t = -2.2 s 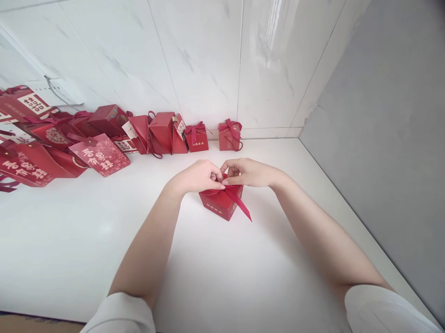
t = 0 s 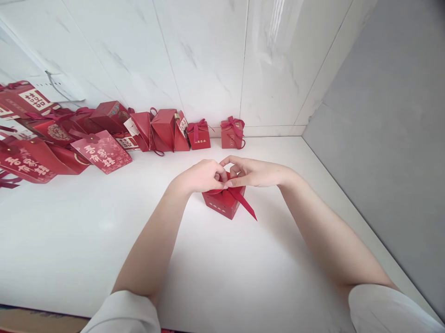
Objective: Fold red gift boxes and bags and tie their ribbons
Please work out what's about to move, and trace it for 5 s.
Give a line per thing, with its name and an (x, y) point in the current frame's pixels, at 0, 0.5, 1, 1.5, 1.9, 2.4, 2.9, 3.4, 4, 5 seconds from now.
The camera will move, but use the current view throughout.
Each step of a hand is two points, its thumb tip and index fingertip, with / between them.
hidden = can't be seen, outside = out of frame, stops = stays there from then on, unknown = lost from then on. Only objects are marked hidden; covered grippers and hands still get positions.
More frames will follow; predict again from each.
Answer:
red gift box with ribbon bow and gold lettering: (224, 198) (224, 198) (225, 196) (225, 197) (224, 196) (223, 194) (221, 184) (224, 182) (225, 187) (233, 182)
left hand: (226, 188)/(224, 188) (222, 190)/(223, 189) (221, 183)/(222, 180) (216, 180)/(218, 173) (220, 174)/(217, 174) (210, 174)/(203, 174) (217, 160)/(202, 170) (214, 153)/(213, 163) (223, 152)/(219, 157) (228, 194)/(224, 158)
right hand: (227, 186)/(219, 174) (230, 186)/(221, 172) (232, 185)/(219, 167) (233, 184)/(221, 176) (230, 180)/(231, 177) (234, 180)/(236, 180) (233, 169)/(235, 171) (240, 152)/(236, 144) (237, 153)/(234, 154) (239, 156)/(237, 153)

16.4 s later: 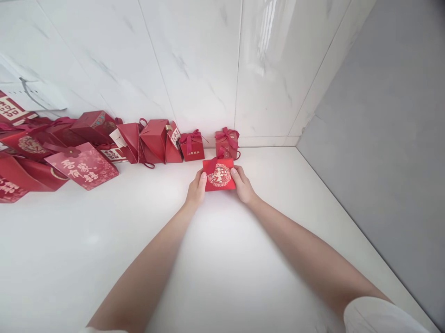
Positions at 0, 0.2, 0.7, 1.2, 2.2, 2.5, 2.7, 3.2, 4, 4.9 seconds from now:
red gift box with ribbon bow and gold lettering: (218, 174) (219, 174) (220, 173) (219, 174) (221, 180) (223, 178) (223, 178) (224, 178) (223, 178) (230, 182)
left hand: (204, 173)/(208, 168) (203, 172)/(208, 169) (204, 171)/(209, 170) (203, 171)/(209, 168) (209, 175)/(217, 168) (210, 176)/(213, 166) (209, 176)/(213, 166) (210, 175)/(214, 168) (210, 176)/(213, 168) (217, 182)/(222, 179)
right hand: (232, 168)/(228, 168) (232, 168)/(228, 167) (232, 168)/(229, 168) (231, 169)/(229, 167) (230, 176)/(234, 156) (234, 168)/(242, 155) (234, 168)/(243, 156) (235, 168)/(241, 156) (234, 169)/(236, 158) (241, 179)/(255, 170)

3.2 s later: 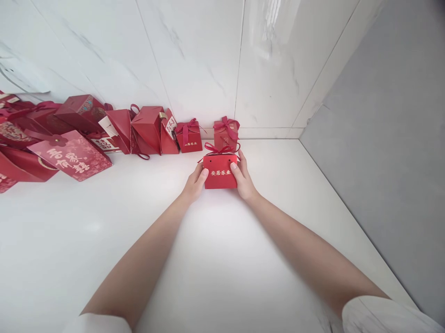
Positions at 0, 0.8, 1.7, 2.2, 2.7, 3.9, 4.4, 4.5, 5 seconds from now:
left hand: (206, 169)/(211, 160) (206, 169)/(210, 160) (213, 176)/(218, 172) (207, 170)/(212, 165) (197, 167)/(209, 164) (203, 170)/(210, 163) (199, 168)/(208, 163) (199, 168)/(208, 163) (187, 170)/(204, 164)
right hand: (232, 162)/(239, 148) (231, 163)/(235, 151) (238, 173)/(254, 163) (245, 172)/(257, 165) (228, 174)/(230, 161) (229, 174)/(235, 155) (232, 170)/(232, 156) (232, 170)/(231, 157) (240, 169)/(230, 162)

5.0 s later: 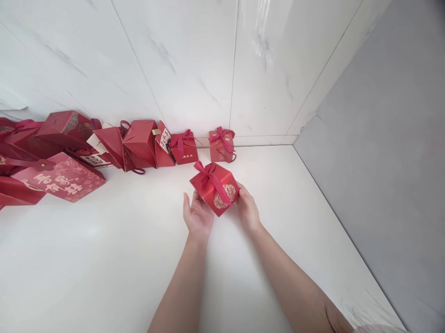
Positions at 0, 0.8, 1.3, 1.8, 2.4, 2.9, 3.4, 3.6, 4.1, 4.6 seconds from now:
red gift box with ribbon bow and gold lettering: (216, 188) (236, 188) (209, 182) (219, 178) (207, 181) (207, 181) (222, 185) (229, 183) (214, 183) (215, 182)
left hand: (186, 192)/(203, 182) (214, 196)/(213, 183) (191, 189)/(204, 180) (201, 189)/(227, 187) (194, 192)/(222, 187) (193, 191)/(220, 187) (201, 186)/(216, 180) (210, 188)/(207, 178) (205, 185)/(209, 179) (206, 185)/(208, 178)
right hand: (239, 188)/(228, 179) (246, 180)/(234, 175) (241, 185)/(224, 179) (229, 195)/(241, 172) (237, 186)/(221, 186) (232, 189)/(221, 188) (243, 186)/(226, 179) (242, 183)/(229, 177) stops

